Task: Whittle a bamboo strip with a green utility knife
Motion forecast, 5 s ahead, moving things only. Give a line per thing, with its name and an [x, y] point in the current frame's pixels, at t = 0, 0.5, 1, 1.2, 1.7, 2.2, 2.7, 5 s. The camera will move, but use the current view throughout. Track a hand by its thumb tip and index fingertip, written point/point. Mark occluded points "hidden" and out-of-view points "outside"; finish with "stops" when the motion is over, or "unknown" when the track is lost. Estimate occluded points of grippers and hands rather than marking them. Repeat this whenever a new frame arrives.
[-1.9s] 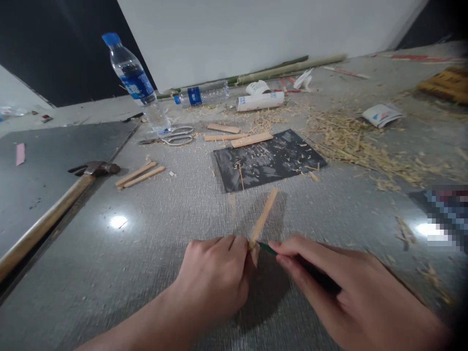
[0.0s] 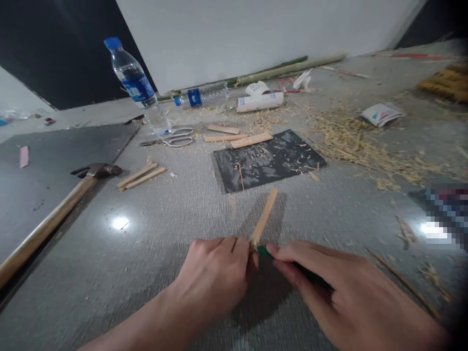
left hand: [250, 249]/[244, 265] [252, 251]/[244, 267] [251, 254]/[244, 268] [249, 252]/[243, 267] [248, 252]/[242, 267] [249, 249]/[240, 266] [252, 249]/[242, 268] [238, 228]/[237, 223]
right hand: [284, 264]/[271, 269] [293, 263]/[269, 247] [282, 257]/[277, 264] [281, 265]/[273, 275] [283, 264]/[274, 274] [286, 263]/[270, 267] [295, 268]/[266, 248] unknown

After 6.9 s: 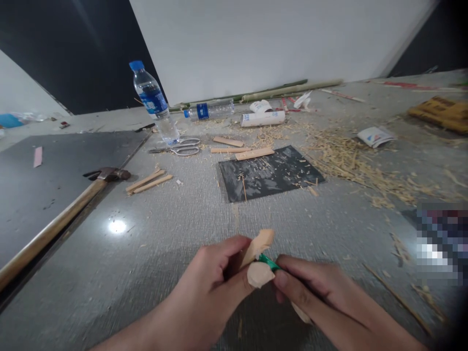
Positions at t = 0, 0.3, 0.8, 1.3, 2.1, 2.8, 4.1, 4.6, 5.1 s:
green utility knife: [287, 276] [284, 274] [285, 277] [284, 276] [284, 277] [285, 276] hidden hidden [306, 263]
left hand: [271, 270]/[260, 288] [272, 273]/[253, 284] [271, 276]/[246, 286] [274, 277]/[248, 283] [270, 271]/[242, 284] [272, 273]/[240, 286] [273, 272]/[242, 285] [269, 275]/[243, 286] [251, 266]/[252, 256]
right hand: [267, 269]/[279, 308] [268, 269]/[279, 307] [271, 269]/[274, 313] [275, 271]/[266, 310] [272, 270]/[270, 313] [272, 272]/[262, 311] unknown

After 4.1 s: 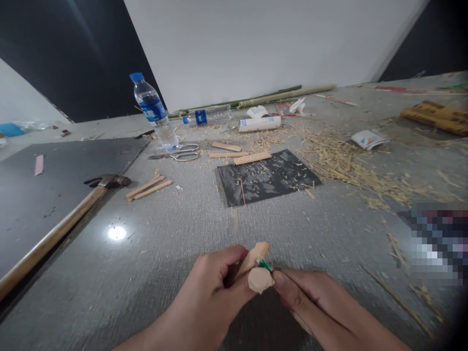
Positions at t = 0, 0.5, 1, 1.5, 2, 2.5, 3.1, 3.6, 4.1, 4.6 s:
flat bamboo strip: [251, 260] [251, 261] [246, 254] [246, 238] [261, 220] [279, 239] [295, 238] [275, 232] [267, 236] [268, 234]
green utility knife: hidden hidden [303, 265] [309, 253] [326, 253] [316, 241] [339, 239] [307, 251] [292, 269] [292, 267]
left hand: [272, 275]/[241, 289] [267, 279]/[242, 290] [250, 270]/[251, 259] [235, 233]/[224, 213] [288, 243]/[290, 249] [290, 263]/[294, 274] [289, 289]/[273, 295] [258, 258]/[259, 268] [250, 260]/[252, 269] [252, 261]/[253, 272]

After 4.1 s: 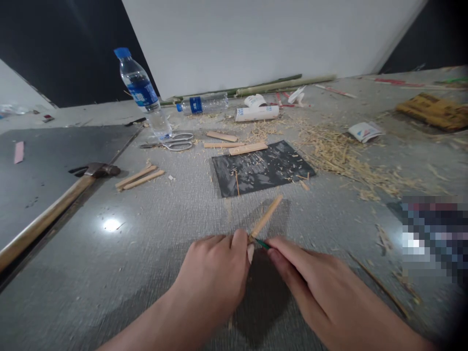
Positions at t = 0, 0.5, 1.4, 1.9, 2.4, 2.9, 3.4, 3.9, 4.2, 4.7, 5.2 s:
flat bamboo strip: [260, 226] [261, 224] [230, 247] [232, 219] [241, 226] [230, 232] [244, 240] [244, 246] [243, 249] stops
green utility knife: [283, 257] [283, 256] [307, 231] [320, 229] [305, 239] [288, 260] [294, 262] [289, 270] [288, 273] hidden hidden
left hand: [243, 249]/[244, 258] [245, 250]/[245, 261] [232, 202]/[237, 215] [234, 210]/[246, 213] [257, 235]/[249, 252] [253, 235]/[241, 248] [275, 269]/[244, 274] [273, 269]/[232, 275] [276, 274]/[232, 279] [277, 262]/[231, 283] [272, 256]/[230, 282]
right hand: [282, 257]/[267, 269] [311, 275]/[272, 243] [301, 229]/[284, 211] [306, 227]/[292, 221] [288, 235]/[274, 221] [279, 258]/[256, 239] [280, 258]/[264, 268] [272, 265]/[254, 272] [272, 269]/[246, 269] [292, 281]/[252, 269] [272, 278]/[251, 276]

